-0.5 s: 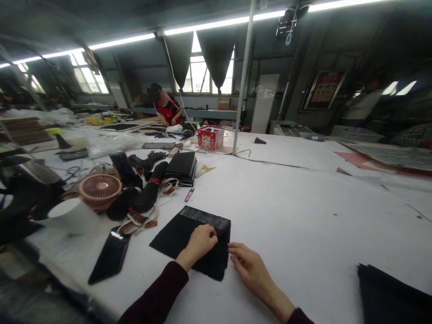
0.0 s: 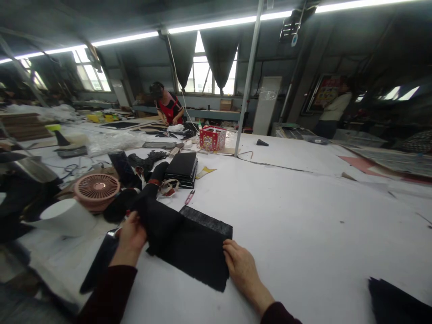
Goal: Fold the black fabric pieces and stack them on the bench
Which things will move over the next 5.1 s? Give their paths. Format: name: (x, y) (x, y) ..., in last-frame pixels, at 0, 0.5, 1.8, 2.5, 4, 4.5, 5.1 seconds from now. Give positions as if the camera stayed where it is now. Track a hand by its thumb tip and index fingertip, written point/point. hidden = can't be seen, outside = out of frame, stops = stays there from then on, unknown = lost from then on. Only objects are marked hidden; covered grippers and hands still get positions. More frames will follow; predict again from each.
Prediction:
right hand: (228, 252)/(221, 252) (252, 257)/(245, 263) (294, 307)/(283, 286) (293, 310)/(281, 287) outside/(304, 319) outside outside

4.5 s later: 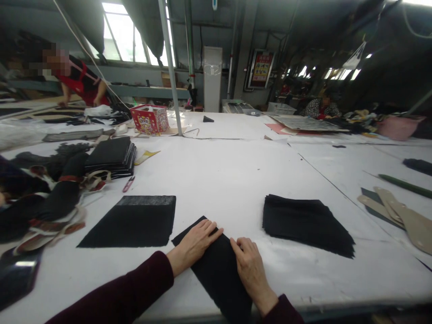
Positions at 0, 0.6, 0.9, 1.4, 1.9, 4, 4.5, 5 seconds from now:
black fabric piece: (217, 268) (225, 276) (228, 278) (230, 278) (231, 277) hidden hidden hidden
black fabric piece: (135, 221) (135, 221) (135, 221) (135, 221) (135, 221) (135, 221) (135, 221) (127, 228)
left hand: (211, 239)/(225, 231) (220, 247)/(234, 240) (225, 252)/(239, 246) (231, 257)/(244, 250) (234, 264)/(251, 255) unknown
right hand: (238, 249)/(230, 240) (245, 256)/(237, 247) (249, 260)/(241, 251) (253, 266)/(245, 256) (272, 284)/(260, 273) unknown

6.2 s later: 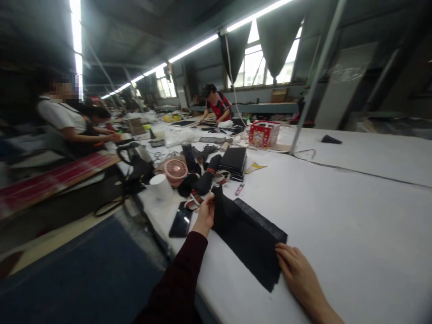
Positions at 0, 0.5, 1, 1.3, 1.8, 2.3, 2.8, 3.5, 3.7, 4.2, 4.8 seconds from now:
black fabric piece: (240, 232) (272, 279) outside outside outside outside outside outside outside outside outside

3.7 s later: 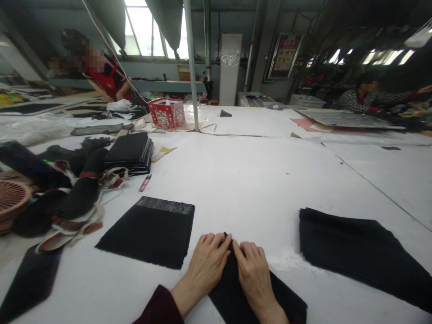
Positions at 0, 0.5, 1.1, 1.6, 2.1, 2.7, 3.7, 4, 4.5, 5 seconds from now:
black fabric piece: (238, 290) (240, 297) (244, 307) (251, 310) (253, 317) (256, 319) (257, 317) (259, 318) (257, 318) (267, 302)
left hand: (227, 251)/(234, 236) (223, 246)/(232, 232) (224, 256)/(239, 242) (228, 261)/(245, 247) (238, 267)/(254, 256) (248, 275)/(265, 266) (262, 291)/(284, 283) (267, 294)/(286, 285) (272, 303)/(296, 296) (234, 275)/(259, 266)
right hand: (240, 254)/(233, 241) (241, 253)/(233, 242) (254, 261)/(244, 250) (259, 268)/(249, 255) (268, 277)/(257, 263) (279, 288)/(267, 274) (298, 307)/(284, 291) (301, 312)/(288, 297) outside/(308, 318) (296, 321)/(287, 294)

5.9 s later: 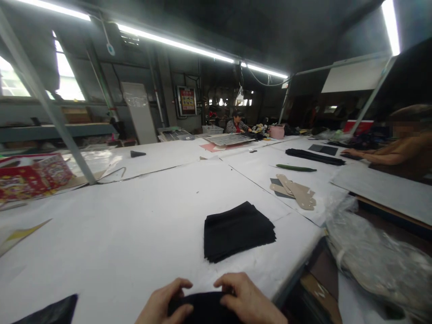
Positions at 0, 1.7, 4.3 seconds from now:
black fabric piece: (201, 309) (237, 230) (237, 230)
black fabric piece: (44, 313) outside outside
left hand: (189, 306)/(192, 291) outside outside/(163, 315)
right hand: (229, 299)/(216, 286) (208, 248)/(209, 237) outside/(182, 294)

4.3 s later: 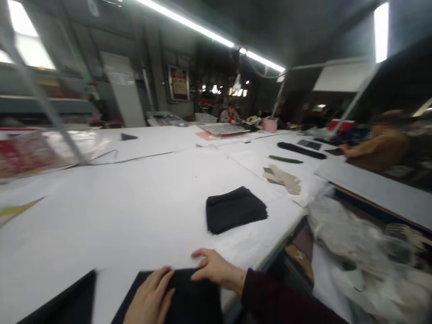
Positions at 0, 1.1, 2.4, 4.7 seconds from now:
black fabric piece: (179, 299) (182, 298) (170, 295) (175, 283)
left hand: (170, 293)/(175, 276) (169, 281)/(175, 266) (160, 264)/(168, 248) unknown
right hand: (194, 282)/(191, 259) (182, 251)/(183, 248) (175, 260)/(167, 254) (178, 255)/(177, 255)

